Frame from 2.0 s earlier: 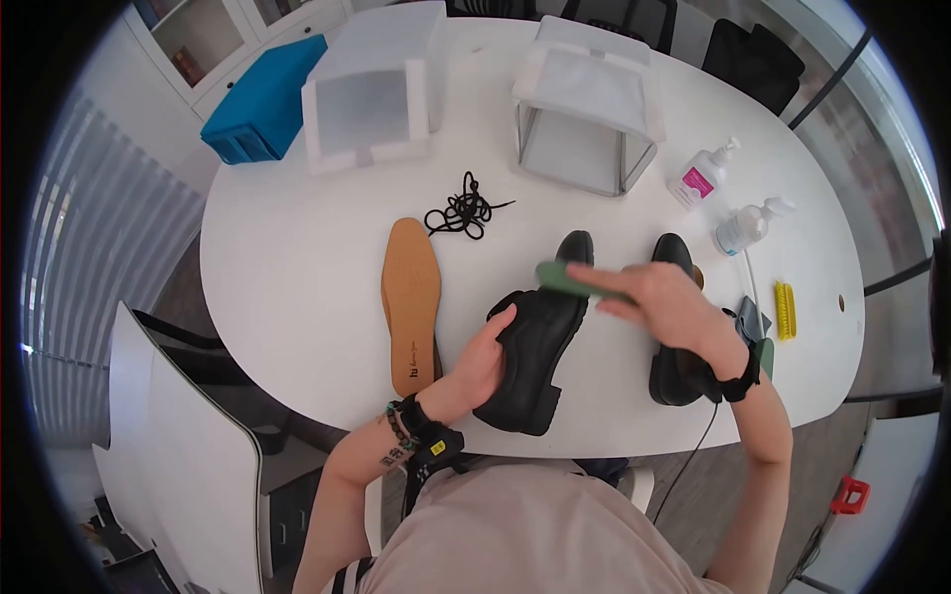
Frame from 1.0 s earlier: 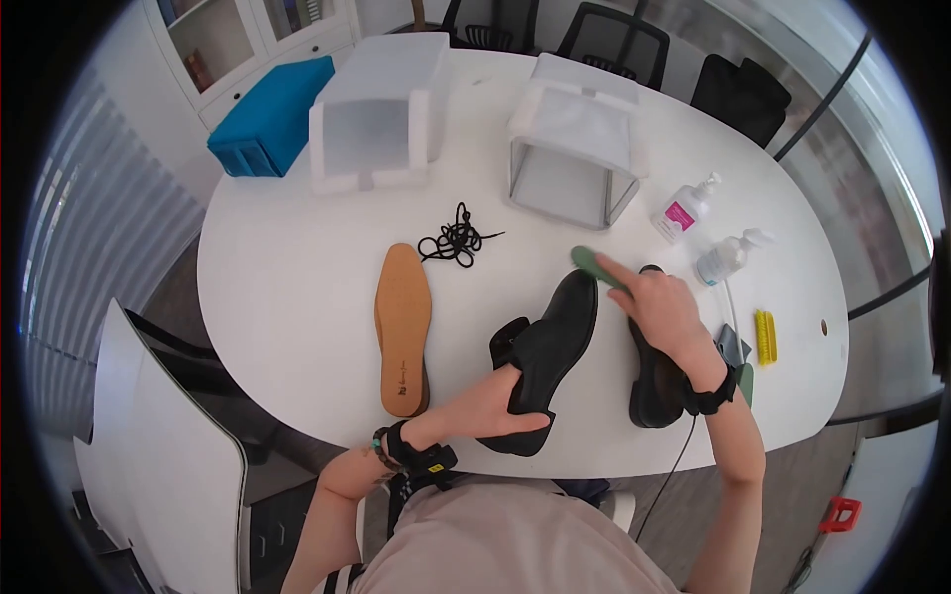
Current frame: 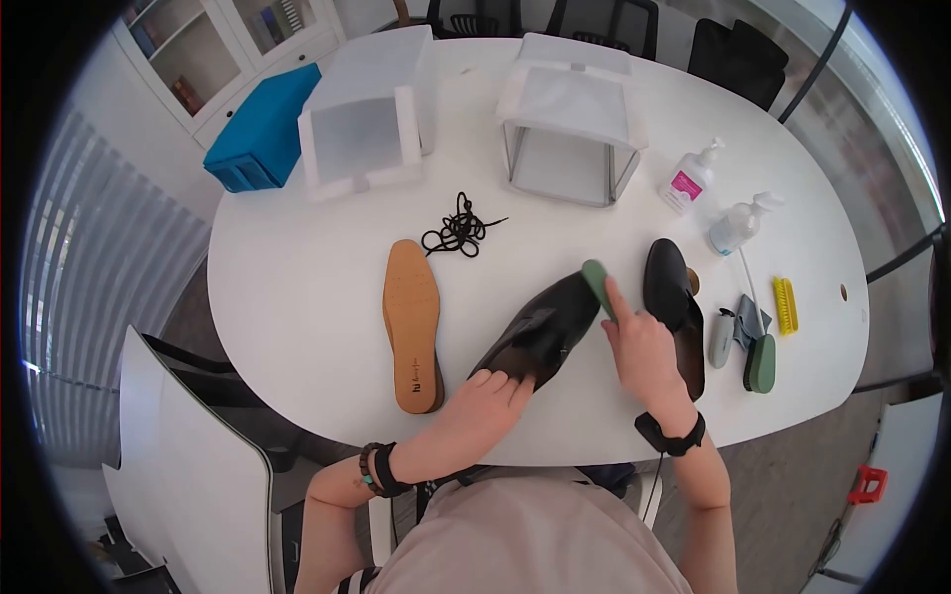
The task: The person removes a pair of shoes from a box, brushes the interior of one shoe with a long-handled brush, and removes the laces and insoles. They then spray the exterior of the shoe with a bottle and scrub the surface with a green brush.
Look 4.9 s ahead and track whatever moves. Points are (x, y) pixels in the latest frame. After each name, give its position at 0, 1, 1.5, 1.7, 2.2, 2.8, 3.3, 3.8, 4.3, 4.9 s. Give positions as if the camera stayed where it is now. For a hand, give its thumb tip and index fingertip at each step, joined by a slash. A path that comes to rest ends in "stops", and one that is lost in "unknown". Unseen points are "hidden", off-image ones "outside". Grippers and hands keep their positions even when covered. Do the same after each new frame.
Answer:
black leather shoe: (541, 336) (534, 348) (536, 346) (536, 346) (538, 346) (540, 349) (552, 357) (543, 335) (536, 339) (548, 352)
green shoe brush with handle: (602, 291) (601, 307) (623, 298) (593, 315) (587, 303) (584, 303) (606, 279) (561, 318) (556, 330) (554, 371)
left hand: (503, 410)/(523, 382) (502, 417)/(486, 348) (500, 425)/(490, 346) (501, 429)/(491, 348) (503, 427)/(490, 349) (506, 434)/(493, 352) (511, 425)/(516, 364) (498, 410)/(511, 347) (499, 403)/(505, 342) (505, 412)/(512, 352)
right hand: (600, 334)/(603, 285) (613, 338)/(614, 295) (623, 338)/(621, 295) (612, 347)/(606, 305) (613, 332)/(607, 291) (611, 332)/(604, 290) (615, 318)/(607, 279) (586, 349)/(574, 304) (583, 366)/(569, 320) (587, 408)/(563, 371)

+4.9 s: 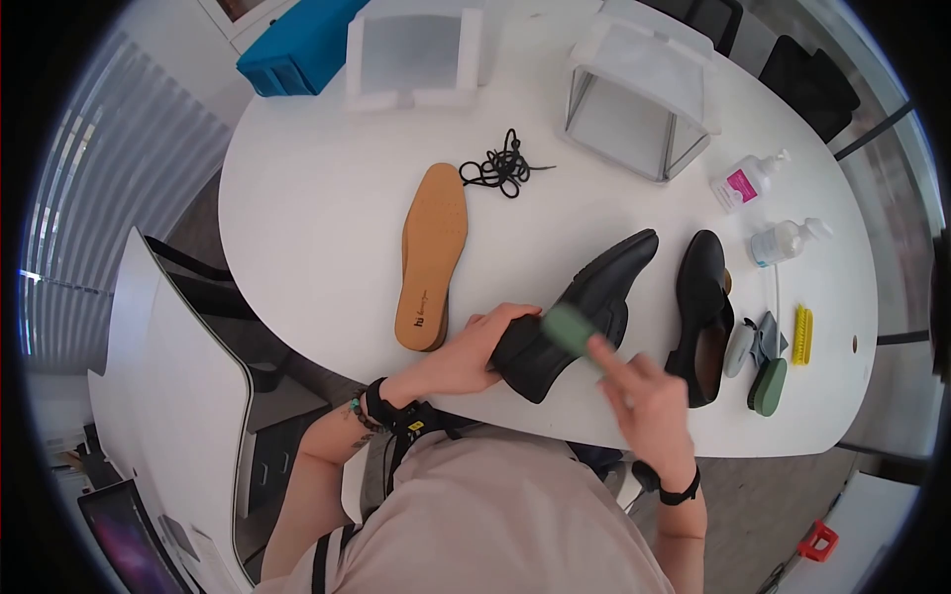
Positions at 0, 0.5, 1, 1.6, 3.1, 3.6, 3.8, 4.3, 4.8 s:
green shoe brush with handle: (581, 339) (562, 364) (534, 397) (545, 383) (615, 305) (573, 334) (631, 295) (578, 323) (599, 317)
left hand: (515, 370)/(538, 308) (513, 374)/(537, 311) (512, 373)/(538, 312) (512, 374)/(539, 310) (529, 399)/(528, 308) (536, 394)/(528, 311) (534, 388)/(526, 309) (531, 383)/(525, 309) (538, 385)/(530, 304)
right hand: (604, 387)/(592, 342) (588, 415)/(563, 379) (581, 420)/(555, 387) (587, 414)/(566, 380) (608, 356)/(618, 312) (588, 371)/(593, 326) (617, 342)/(631, 297) (600, 361)/(607, 314) (615, 370)/(615, 312)

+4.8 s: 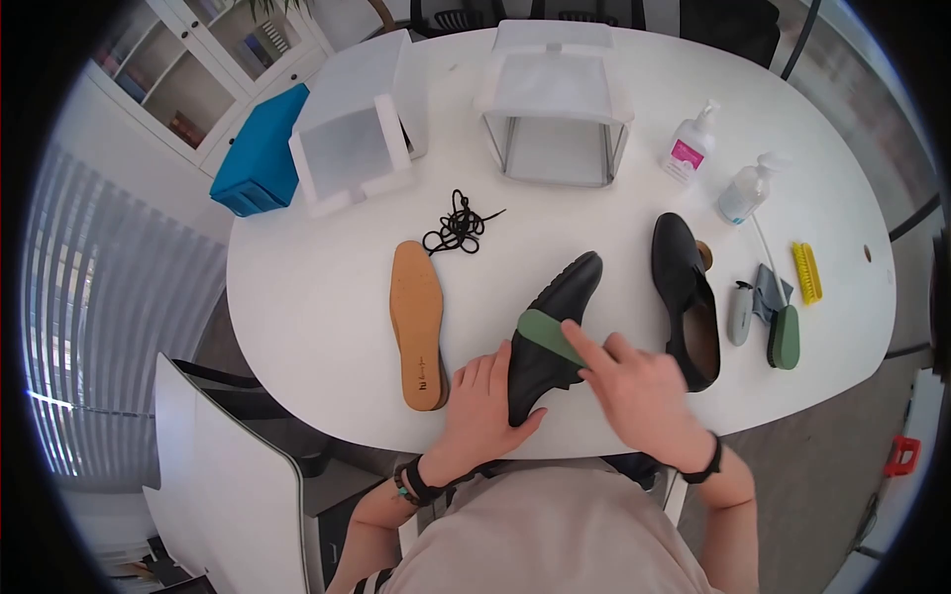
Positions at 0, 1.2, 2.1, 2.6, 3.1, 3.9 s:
green shoe brush with handle: (557, 340) (585, 293) (554, 301) (589, 264) (534, 354) (566, 298)
left hand: (538, 414)/(505, 345) (530, 407)/(502, 340) (511, 389)/(490, 333) (516, 400)/(503, 340) (528, 411)/(505, 352) (529, 407)/(507, 351)
right hand: (591, 382)/(566, 331) (605, 350)/(583, 306) (584, 337)/(565, 297) (602, 312)/(592, 268) (574, 374)/(548, 336) (594, 348)/(574, 304)

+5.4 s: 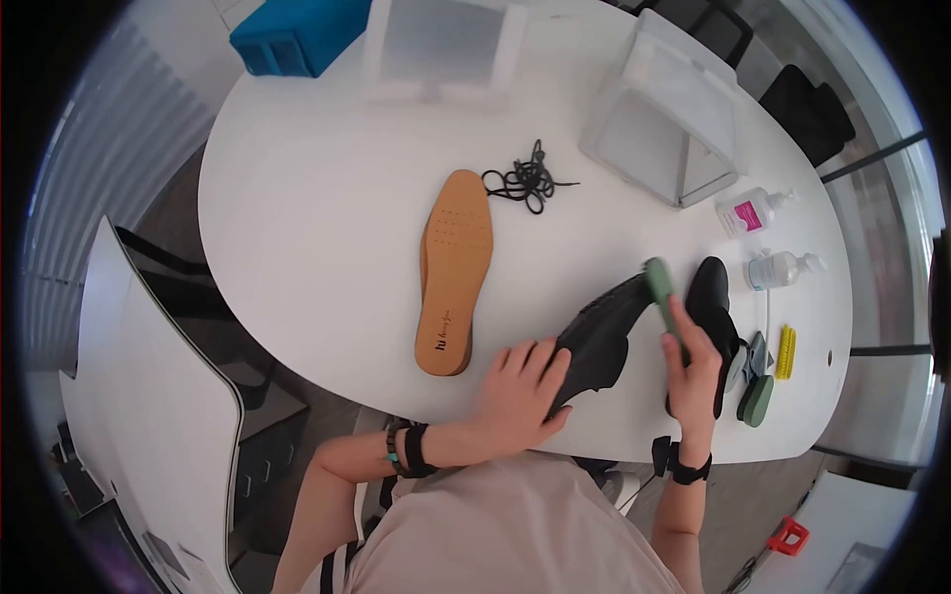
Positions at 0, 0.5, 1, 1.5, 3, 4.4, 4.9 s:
green shoe brush with handle: (666, 300) (643, 325) (630, 353) (570, 410) (568, 411) (647, 327) (664, 321)
left hand: (563, 410)/(562, 352) (557, 419)/(551, 342) (538, 342)/(538, 350) (531, 333)/(536, 350) (533, 336)/(536, 350) stops
right hand: (663, 342)/(669, 300) (649, 368)/(653, 328) (634, 400)/(640, 363) (595, 437)/(586, 406) (595, 441)/(588, 409) (644, 378)/(655, 339) (661, 370)/(669, 328)

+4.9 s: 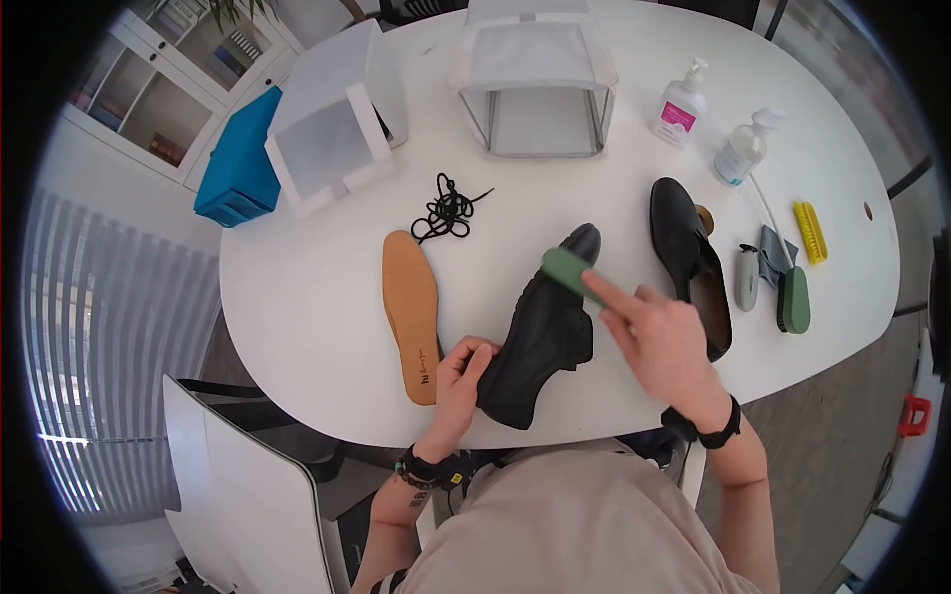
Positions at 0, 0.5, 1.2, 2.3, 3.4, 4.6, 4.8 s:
black leather shoe: (542, 330) (541, 329) (532, 340) (545, 318) (545, 344) (524, 338) (523, 338)
green shoe brush with handle: (580, 279) (564, 304) (568, 313) (541, 357) (593, 295) (586, 331) (570, 358)
left hand: (485, 346)/(496, 355) (485, 346)/(496, 355) (491, 350)/(497, 354) (536, 393)/(502, 333) (529, 433)/(496, 351) (558, 374)/(531, 348) (554, 372)/(529, 339)
right hand: (605, 328)/(586, 284) (600, 340)/(579, 298) (603, 340)/(575, 302) (586, 374)/(557, 342) (617, 331)/(607, 287) (604, 372)/(587, 326) (598, 384)/(578, 342)

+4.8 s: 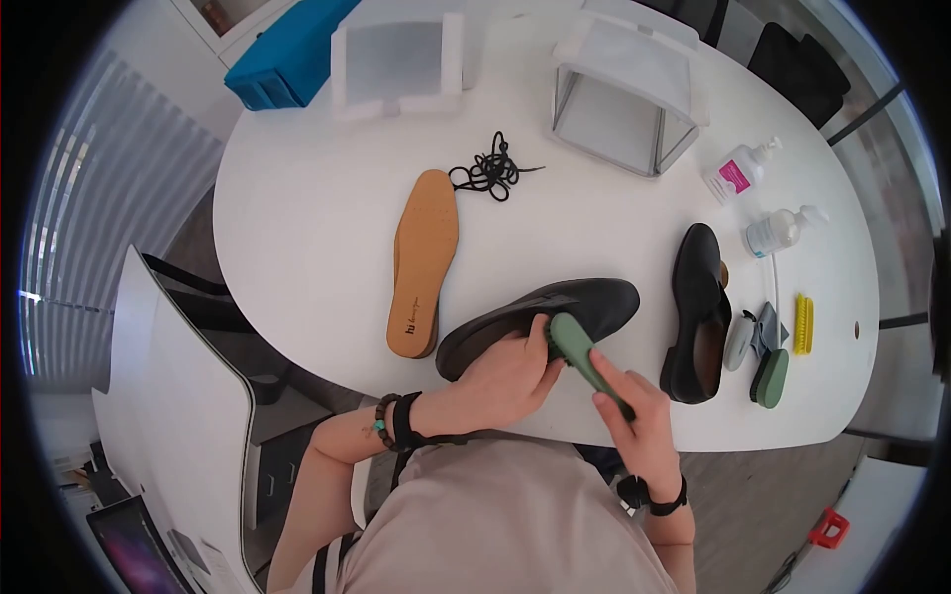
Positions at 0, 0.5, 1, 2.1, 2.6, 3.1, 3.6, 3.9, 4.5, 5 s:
green shoe brush with handle: (584, 356) (591, 341) (604, 332) (592, 339) (600, 341) (594, 337) (573, 356) (578, 356) (603, 347) (616, 336)
left hand: (558, 365)/(542, 324) (563, 371)/(548, 323) (568, 369)/(547, 334) (567, 368)/(559, 355) (576, 394)/(564, 333) (575, 397)/(577, 341) (576, 404)/(571, 343) (573, 402)/(567, 323) (575, 397)/(557, 321) (548, 404)/(543, 358)
right hand: (601, 390)/(599, 345) (605, 375)/(604, 328) (607, 372)/(607, 326) (605, 374)/(598, 327) (603, 382)/(602, 336) (601, 381)/(601, 336) (599, 386)/(595, 339) (597, 390)/(593, 344) (610, 388)/(610, 343) (623, 369)/(627, 326)

